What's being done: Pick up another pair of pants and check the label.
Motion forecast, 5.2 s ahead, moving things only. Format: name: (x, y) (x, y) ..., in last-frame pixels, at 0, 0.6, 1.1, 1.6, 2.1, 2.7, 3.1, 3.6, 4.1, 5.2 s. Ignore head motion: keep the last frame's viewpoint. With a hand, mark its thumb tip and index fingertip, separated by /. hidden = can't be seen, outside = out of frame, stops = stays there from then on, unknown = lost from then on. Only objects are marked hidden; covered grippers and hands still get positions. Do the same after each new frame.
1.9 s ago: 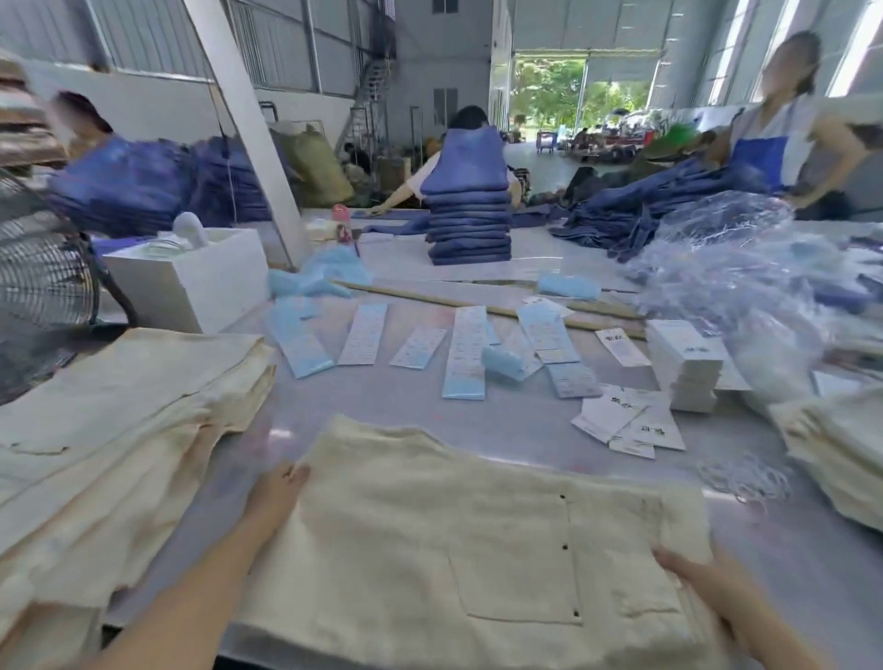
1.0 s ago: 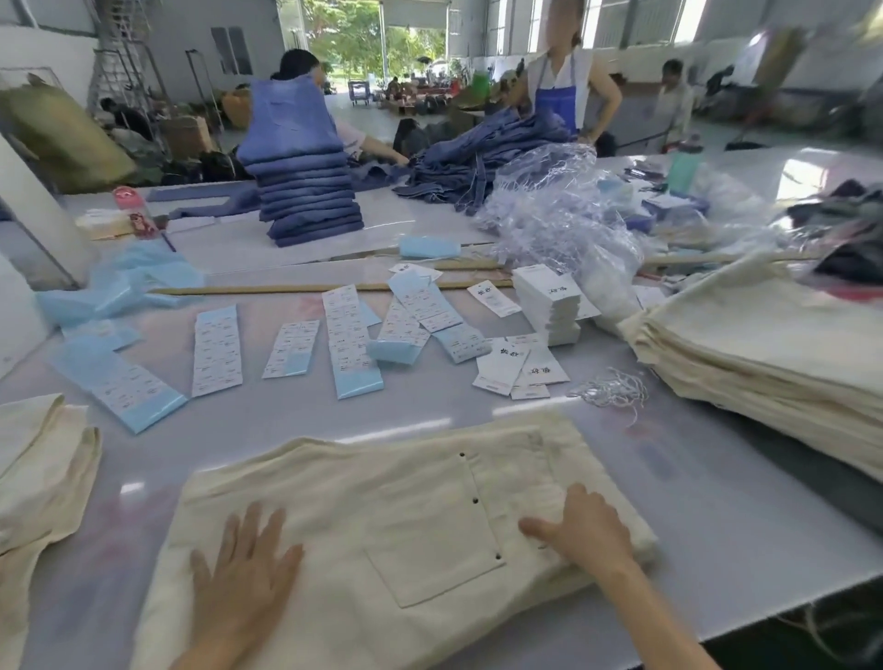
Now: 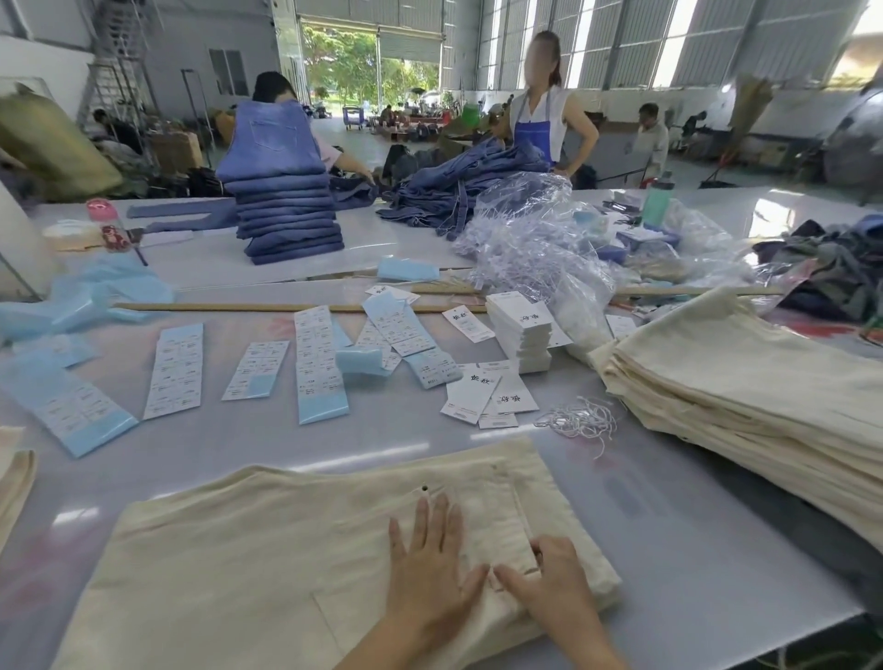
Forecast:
cream pants: (338, 566) (328, 575) (334, 564) (341, 549) (342, 543) (336, 543) (331, 545) (340, 547) (345, 545) (338, 554)
left hand: (481, 569)/(452, 529) (494, 533)/(481, 541) (472, 544)/(466, 554) (472, 533)/(456, 548) (491, 517)/(456, 539) (471, 556)/(469, 548) (446, 557)/(458, 539) (487, 554)/(476, 538) (485, 527)/(476, 547) (145, 622)/(112, 579)
right hand: (494, 563)/(520, 546) (485, 587)/(479, 585) (524, 539)/(529, 543) (476, 571)/(480, 584) (494, 578)/(490, 581) (463, 561)/(469, 571) (435, 561)/(462, 554) (521, 549)/(514, 555) (527, 543)/(514, 551) (433, 478)/(443, 441)

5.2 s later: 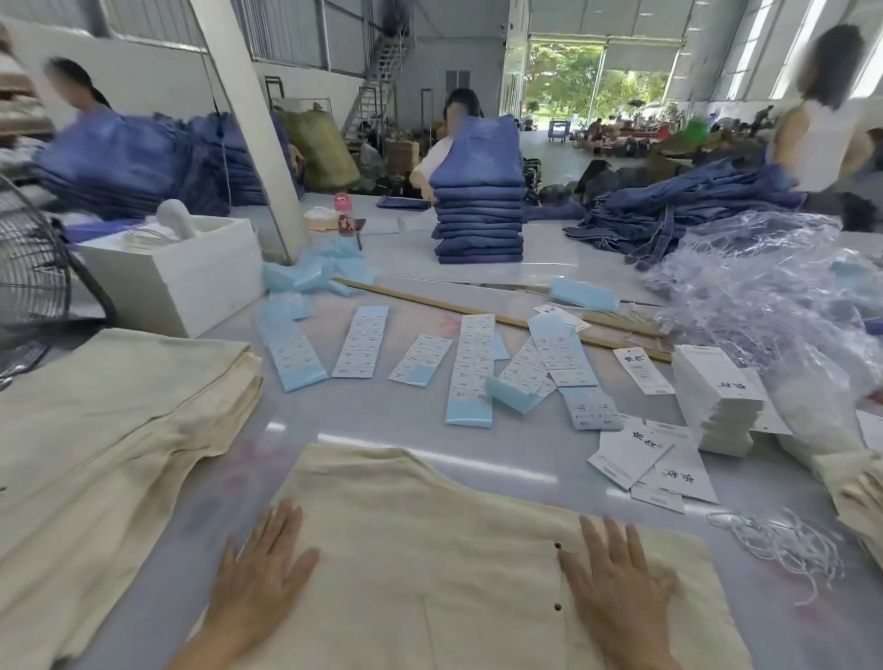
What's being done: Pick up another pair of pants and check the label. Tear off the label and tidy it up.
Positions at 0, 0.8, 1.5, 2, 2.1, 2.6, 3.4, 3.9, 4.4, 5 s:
cream pants: (455, 573) (447, 567) (364, 425) stops
curled blue sticker sheet: (526, 377) (526, 377) (526, 377) (526, 377) (526, 377) (523, 370) (526, 392) (528, 399) (525, 416) (524, 412)
left hand: (298, 549)/(286, 499) (332, 500)/(322, 511) (443, 422)/(443, 411) (443, 424)/(445, 413) (444, 424)/(446, 414) (406, 449)/(412, 435) (461, 401)/(469, 403) (521, 404)/(506, 397) (521, 400)/(529, 394) (520, 397)/(525, 390)
right hand: (567, 536)/(587, 499) (552, 508)/(550, 508) (467, 456)/(469, 432) (471, 451)/(476, 429) (473, 447)/(479, 427) (503, 391)/(508, 376) (510, 455)/(517, 439) (513, 458)/(523, 446) (525, 381)/(523, 380) (534, 379)/(527, 385)

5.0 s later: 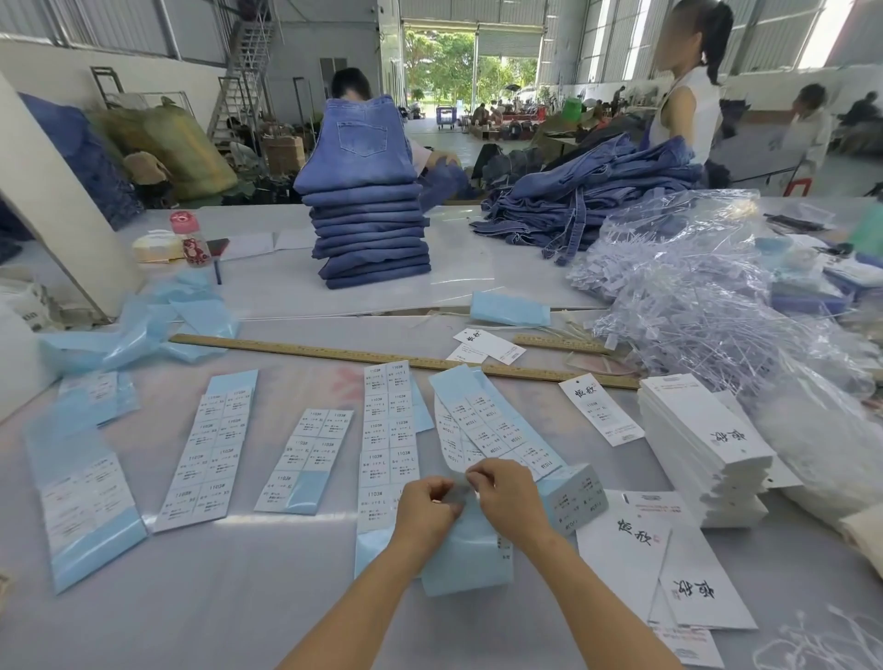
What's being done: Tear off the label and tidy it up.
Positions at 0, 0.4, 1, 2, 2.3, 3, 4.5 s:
curled blue sticker sheet: (466, 511) (466, 501) (462, 485) (468, 456) stops
small white sticker label: (468, 483) (490, 463) hidden (715, 454) (678, 524) (623, 552) (627, 566)
left hand: (457, 505)/(463, 489) (453, 487)/(461, 481) (445, 486)/(455, 490) (564, 547)/(576, 529) (606, 528)/(614, 527) (608, 555)/(617, 582) (660, 591)/(593, 545)
right hand: (473, 471)/(465, 480) (485, 479)/(467, 450) (491, 466)/(484, 469) (707, 446)/(716, 454) (690, 521)/(700, 525) (642, 548)/(651, 550) (634, 535)/(651, 537)

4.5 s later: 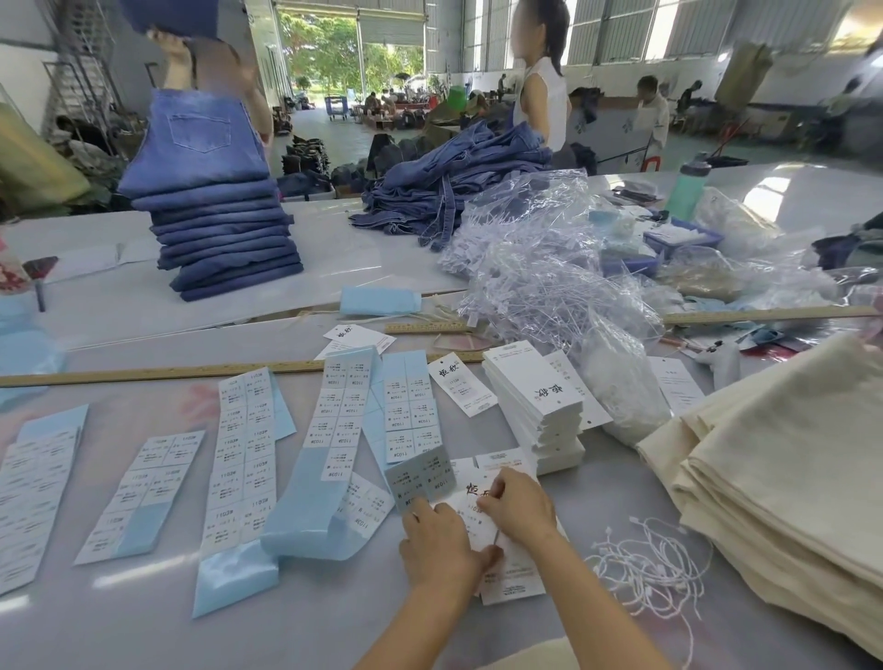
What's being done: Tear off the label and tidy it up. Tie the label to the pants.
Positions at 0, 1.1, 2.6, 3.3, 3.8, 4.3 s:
small white sticker label: (473, 525) (468, 529) outside outside outside outside
white printed hang tag: (477, 518) (487, 507) outside outside outside outside
white tag string: hidden hidden (655, 604) outside outside outside
left hand: (498, 541)/(445, 514) (483, 502)/(463, 519) outside outside outside outside
right hand: (480, 496)/(493, 494) (478, 537)/(473, 518) (668, 598)/(675, 605) outside outside outside

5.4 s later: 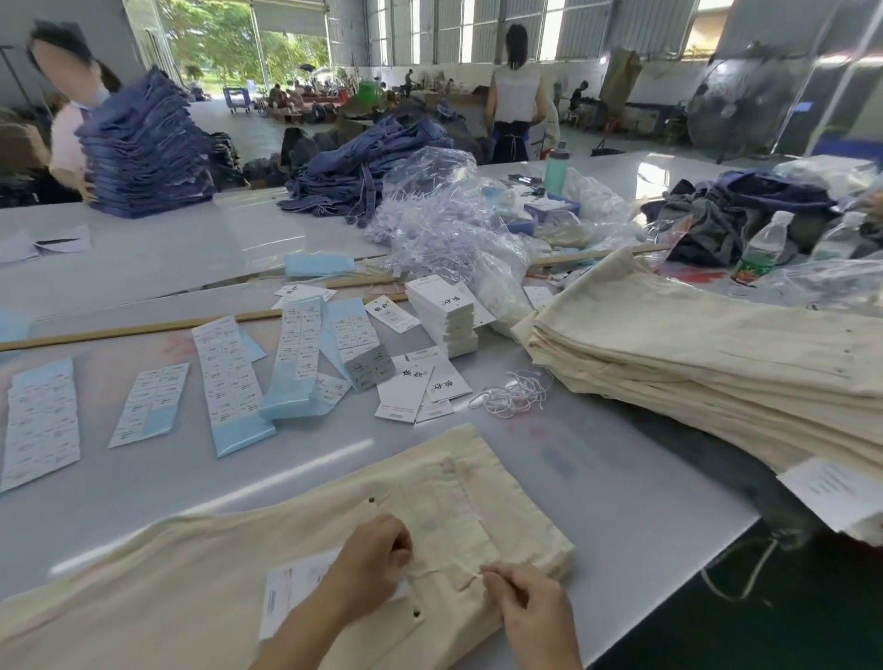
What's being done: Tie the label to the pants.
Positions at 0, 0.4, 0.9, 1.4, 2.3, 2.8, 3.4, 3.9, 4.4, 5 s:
white printed hang tag: (306, 591) (330, 582) (330, 582) (364, 557) (403, 598) (409, 588) (412, 590) (402, 597) stops
white tag string: (448, 571) (469, 592) (448, 584) (463, 581) (446, 537) (447, 528) (455, 529) (456, 531) (455, 537) (456, 542)
left hand: (401, 546)/(408, 556) (450, 558)/(463, 563) (451, 565)/(456, 574) (459, 566)/(467, 569) (440, 539)/(441, 536) (444, 529)/(444, 531) (448, 532)/(447, 533) (453, 532)/(452, 536) (461, 547)/(456, 541) (460, 551)/(452, 547)
right hand: (483, 580)/(476, 578) (476, 614)/(478, 586) (474, 587)/(471, 582) (483, 583)/(501, 558) (452, 535)/(449, 541) (447, 532)/(454, 532) (458, 542)/(456, 534) (450, 544)/(454, 536) (455, 542)/(457, 540) (457, 552)/(459, 552)

